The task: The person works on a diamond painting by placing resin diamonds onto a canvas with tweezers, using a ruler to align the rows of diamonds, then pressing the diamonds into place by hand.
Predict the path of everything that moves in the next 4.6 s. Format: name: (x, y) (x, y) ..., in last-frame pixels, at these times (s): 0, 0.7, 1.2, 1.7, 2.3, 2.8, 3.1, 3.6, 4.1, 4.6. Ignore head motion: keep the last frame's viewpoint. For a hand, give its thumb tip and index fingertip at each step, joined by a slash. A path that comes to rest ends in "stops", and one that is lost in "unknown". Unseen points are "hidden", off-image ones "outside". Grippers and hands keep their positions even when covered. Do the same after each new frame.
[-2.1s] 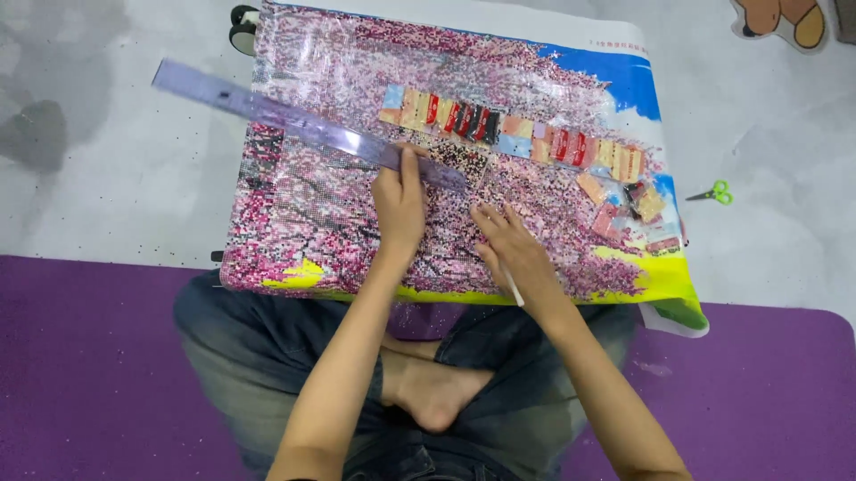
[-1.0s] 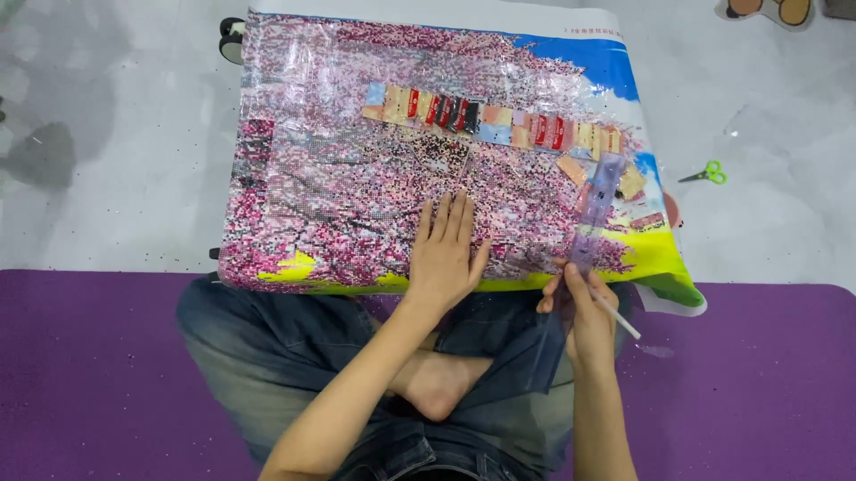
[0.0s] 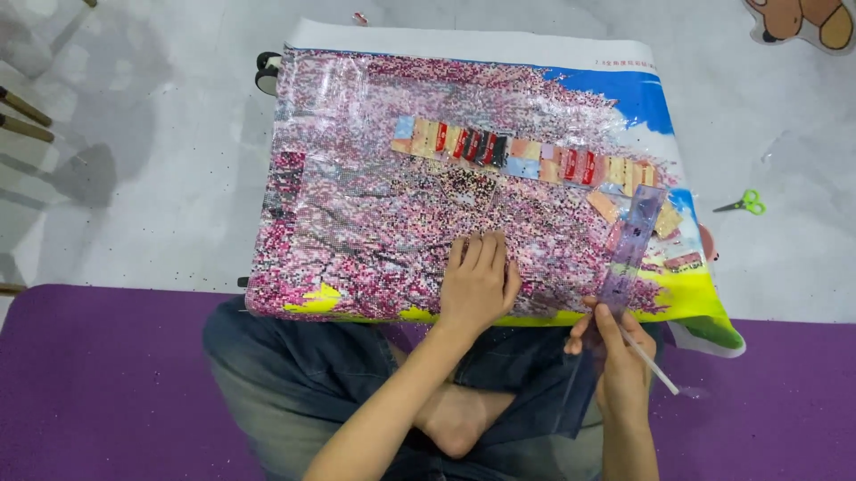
left hand: (513, 261)/(498, 230) (520, 265)/(505, 226) (519, 263)/(505, 227) (516, 263)/(506, 232) (508, 254)/(509, 245) (535, 297)/(509, 246) (534, 297)/(510, 243) (527, 289)/(500, 238) (532, 284)/(503, 245) (506, 281)/(526, 249)

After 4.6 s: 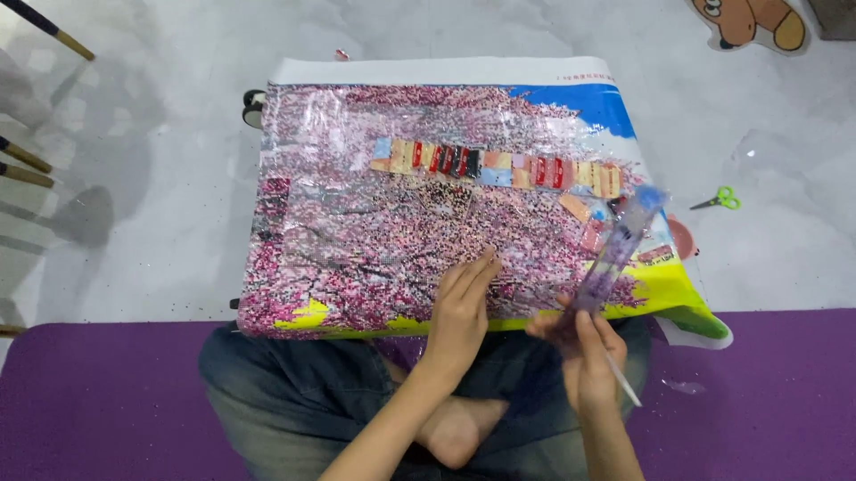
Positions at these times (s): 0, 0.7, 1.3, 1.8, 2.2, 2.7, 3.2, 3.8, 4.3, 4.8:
translucent purple ruler: (588, 301) (320, 187) (344, 161) (309, 190) (310, 193) (311, 204) (317, 199) (316, 197) (292, 231) (294, 244)
thin pale pink applicator pen: (619, 375) (473, 169) (462, 170) (459, 174) (467, 172) (511, 185) (504, 197) (498, 198) (486, 175) (462, 179)
left hand: (483, 294)/(497, 262) (369, 214)/(387, 225) (405, 206)/(418, 242) (383, 211)/(407, 225) (384, 213)/(402, 226) (407, 213)/(417, 218) (412, 214)/(420, 216) (410, 215)/(419, 217) (387, 213)/(394, 212) (381, 215)/(388, 210)
right hand: (583, 317)/(563, 296) (444, 164)/(447, 192) (447, 167)/(454, 198) (441, 171)/(449, 203) (449, 168)/(453, 200) (500, 178)/(491, 212) (487, 196)/(484, 226) (476, 197)/(481, 227) (465, 172)/(469, 201) (445, 171)/(452, 207)

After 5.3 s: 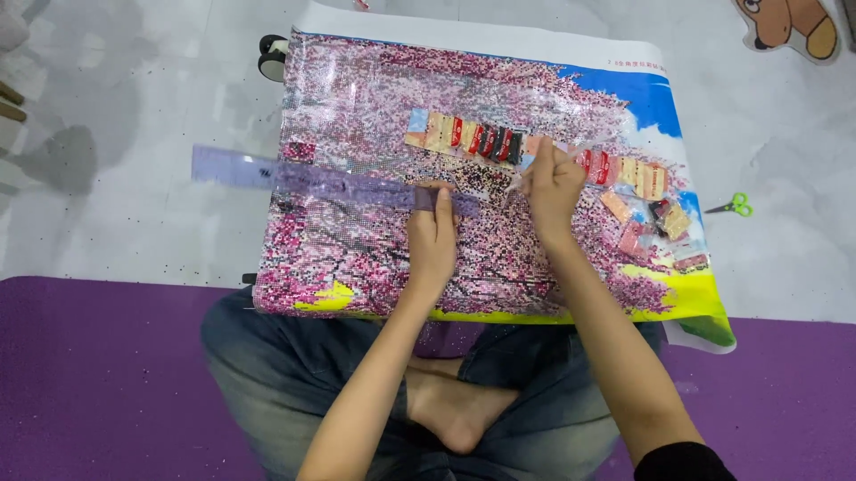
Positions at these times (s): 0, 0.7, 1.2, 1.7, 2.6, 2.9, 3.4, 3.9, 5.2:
translucent purple ruler: (337, 186) (323, 209) (325, 216) (328, 212) (348, 173) stops
thin pale pink applicator pen: (539, 164) (555, 170) (520, 156) (504, 161) (553, 180) (549, 183) (550, 177) (541, 182) (538, 185)
left hand: (441, 193)/(454, 193) (436, 189)/(443, 184) (432, 188)/(436, 183) (436, 187)/(440, 181) (458, 193)/(470, 193) stops
right hand: (547, 142)/(526, 177) (548, 148)/(528, 180) (501, 144)/(497, 181) (484, 151)/(491, 181) (535, 169)/(526, 205) (531, 172)/(527, 208) (533, 173)/(524, 205) (524, 178)/(520, 214) (522, 180)/(521, 216)

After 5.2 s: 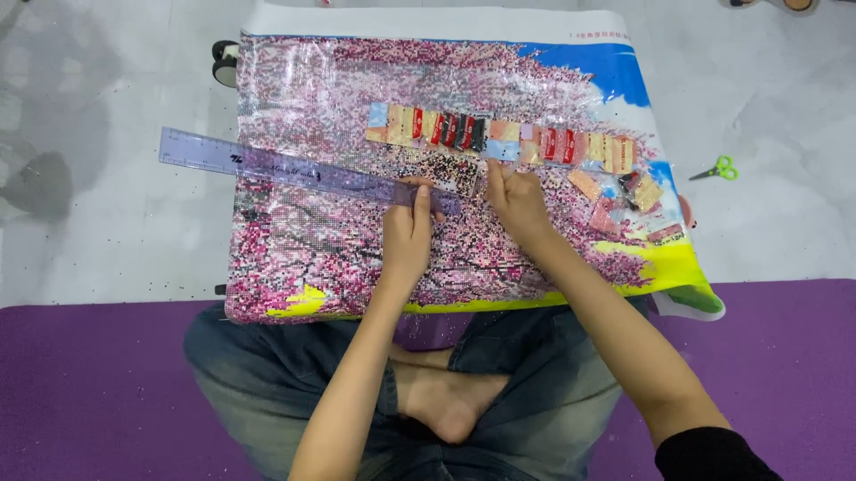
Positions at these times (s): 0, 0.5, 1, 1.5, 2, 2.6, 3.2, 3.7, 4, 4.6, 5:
translucent purple ruler: (310, 175) (311, 172) (309, 173) (293, 196) (302, 114) (339, 106) (272, 167) (273, 162) (273, 165) (328, 163) (336, 161)
thin pale pink applicator pen: (508, 171) (503, 171) (502, 168) (507, 168) (503, 143) (510, 144) (475, 141) (477, 140) (527, 154) (516, 168) (507, 171)
left hand: (419, 189)/(432, 190) (418, 187)/(433, 189) (418, 187)/(432, 188) (400, 181)/(413, 176) (410, 152)/(419, 158) (435, 154)/(445, 161) (389, 164)/(404, 164) (391, 163)/(404, 162) (397, 162)/(410, 161) (438, 191)/(450, 192) (438, 191)/(449, 192)
right hand: (491, 168)/(494, 205) (484, 170)/(492, 204) (481, 169)/(491, 204) (489, 166)/(490, 203) (500, 127)/(483, 164) (505, 126)/(482, 161) (451, 133)/(455, 167) (460, 126)/(463, 166) (524, 129)/(505, 161) (492, 159)/(494, 198) (485, 164)/(488, 196)

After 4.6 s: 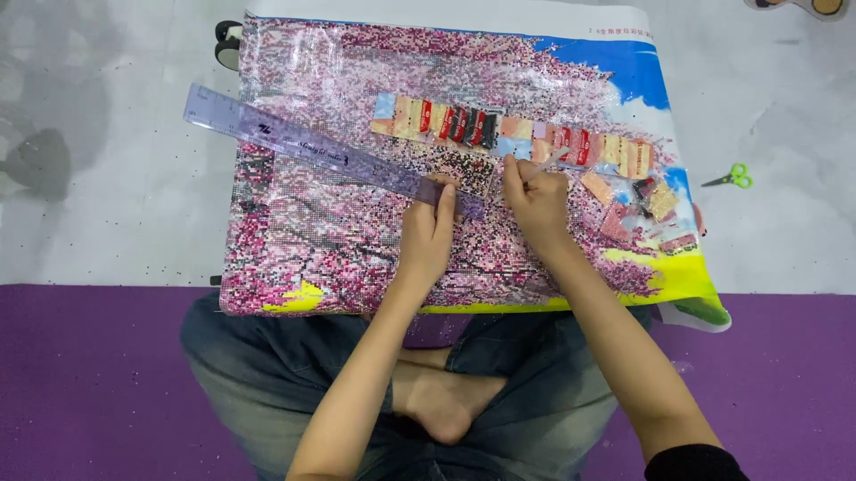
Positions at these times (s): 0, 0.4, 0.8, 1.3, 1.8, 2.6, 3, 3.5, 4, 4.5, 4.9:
translucent purple ruler: (334, 156) (343, 155) (349, 150) (388, 145) (457, 265) (416, 218) (410, 188) (526, 325) (494, 363) (452, 378) (457, 376)
thin pale pink applicator pen: (531, 170) (521, 172) (518, 174) (576, 162) hidden hidden hidden hidden hidden hidden hidden
left hand: (448, 190)/(461, 192) (448, 190)/(459, 192) (449, 192)/(461, 195) (461, 215)/(474, 241) (502, 276)/(524, 308) (496, 278)/(500, 266) (522, 273)/(503, 272) (533, 393)/(536, 425) (452, 390)/(470, 380) (413, 342)/(439, 351) (427, 345)/(448, 359)
right hand: (506, 158)/(506, 199) (498, 164)/(500, 196) (494, 169)/(501, 199) (562, 151)/(559, 159) (637, 228)/(589, 180) (615, 221)/(584, 168) (618, 227)/(576, 164) (502, 326)/(530, 266) (475, 342)/(483, 283) (431, 357)/(426, 299) (436, 353)/(436, 296)

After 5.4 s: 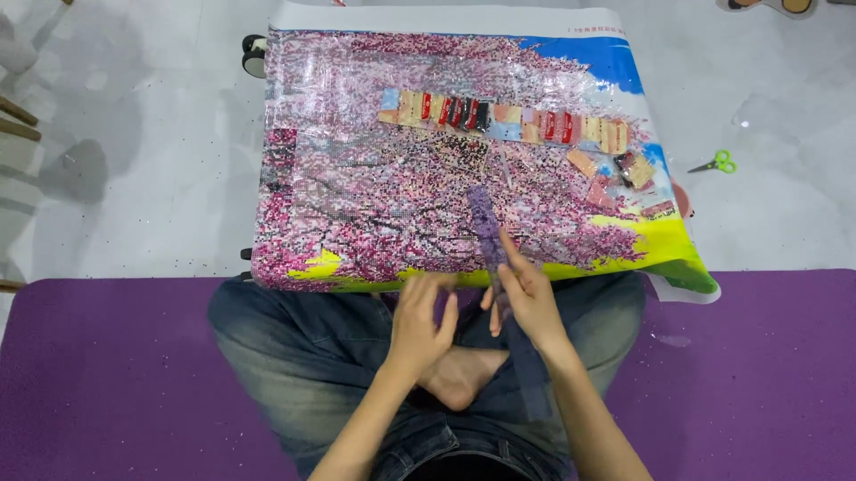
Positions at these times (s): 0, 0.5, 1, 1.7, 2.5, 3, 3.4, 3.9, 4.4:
translucent purple ruler: (508, 302) (498, 308) (503, 302) (521, 299) (500, 302) (482, 306) (468, 315) (475, 309) (490, 313)
left hand: (455, 298)/(458, 283) (482, 261)/(476, 208) (486, 247)/(487, 203) (495, 243)/(507, 198) (475, 248)/(486, 204) (453, 250)/(466, 207) (441, 258)/(449, 216) (452, 249)/(465, 210) (467, 254)/(479, 215)
right hand: (503, 271)/(500, 234) (491, 270)/(484, 239) (487, 273)/(497, 235) (505, 264)/(511, 234) (485, 272)/(492, 237) (466, 280)/(474, 241) (452, 287)/(459, 250) (465, 281)/(475, 243) (475, 283)/(485, 245)

